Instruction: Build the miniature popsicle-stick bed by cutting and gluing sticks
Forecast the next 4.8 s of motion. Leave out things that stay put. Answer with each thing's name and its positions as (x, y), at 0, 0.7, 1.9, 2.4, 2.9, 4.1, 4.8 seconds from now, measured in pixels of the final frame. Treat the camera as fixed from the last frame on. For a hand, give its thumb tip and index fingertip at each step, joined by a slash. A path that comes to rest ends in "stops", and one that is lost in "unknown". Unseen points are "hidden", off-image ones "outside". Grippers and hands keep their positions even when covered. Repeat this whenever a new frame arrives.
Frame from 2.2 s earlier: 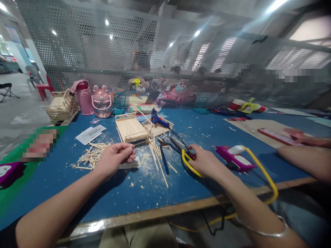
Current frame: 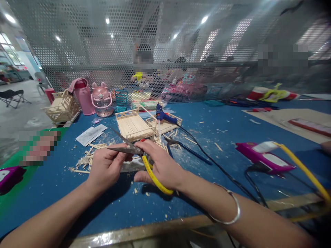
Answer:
yellow-handled scissors: (144, 156) (146, 157) (146, 157) (146, 156) (149, 148) (146, 153) (144, 155)
left hand: (128, 149)/(134, 155) (129, 150)/(132, 162) (130, 151)/(131, 163) (130, 150)/(131, 163) (130, 147)/(135, 152) (131, 146)/(130, 144) (131, 149)/(130, 146)
right hand: (132, 184)/(131, 147) (136, 176)/(134, 156) (135, 193)/(131, 146) (136, 182)/(135, 148) (136, 164)/(137, 147) (132, 174)/(135, 144) (130, 179)/(132, 144)

